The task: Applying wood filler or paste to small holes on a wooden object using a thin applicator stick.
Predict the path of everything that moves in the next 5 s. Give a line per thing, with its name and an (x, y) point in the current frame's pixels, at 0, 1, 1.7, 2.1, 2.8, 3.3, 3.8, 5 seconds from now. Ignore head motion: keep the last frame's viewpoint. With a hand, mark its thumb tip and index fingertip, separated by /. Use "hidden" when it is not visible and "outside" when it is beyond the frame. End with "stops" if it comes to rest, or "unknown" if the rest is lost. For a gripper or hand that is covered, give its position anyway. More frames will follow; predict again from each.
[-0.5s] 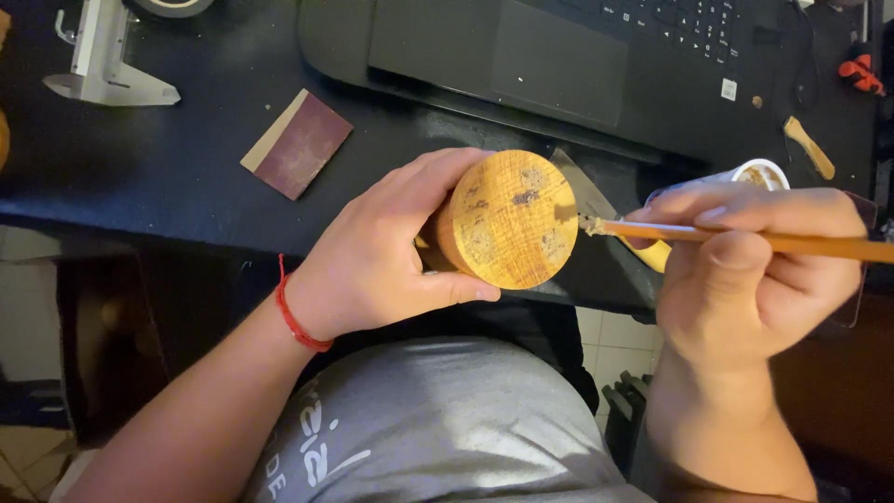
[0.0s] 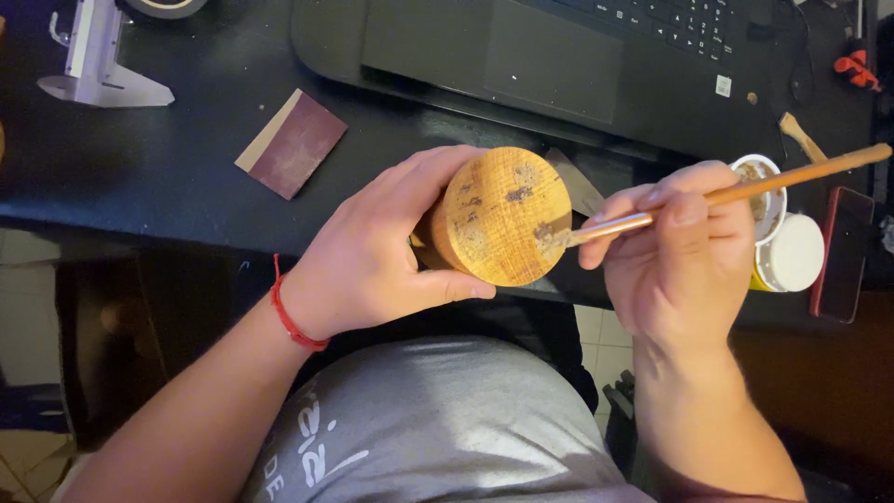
thin orange applicator stick: (724, 197) (749, 318) (622, 334) (674, 350) (669, 312) (719, 329) (610, 290) hidden
right hand: (680, 200)/(650, 204) (658, 286)/(651, 273) (583, 309)/(589, 317) (615, 340)/(616, 352) (631, 304)/(632, 313) (687, 316)/(684, 301) (622, 323)/(589, 285) (540, 236)/(536, 229)

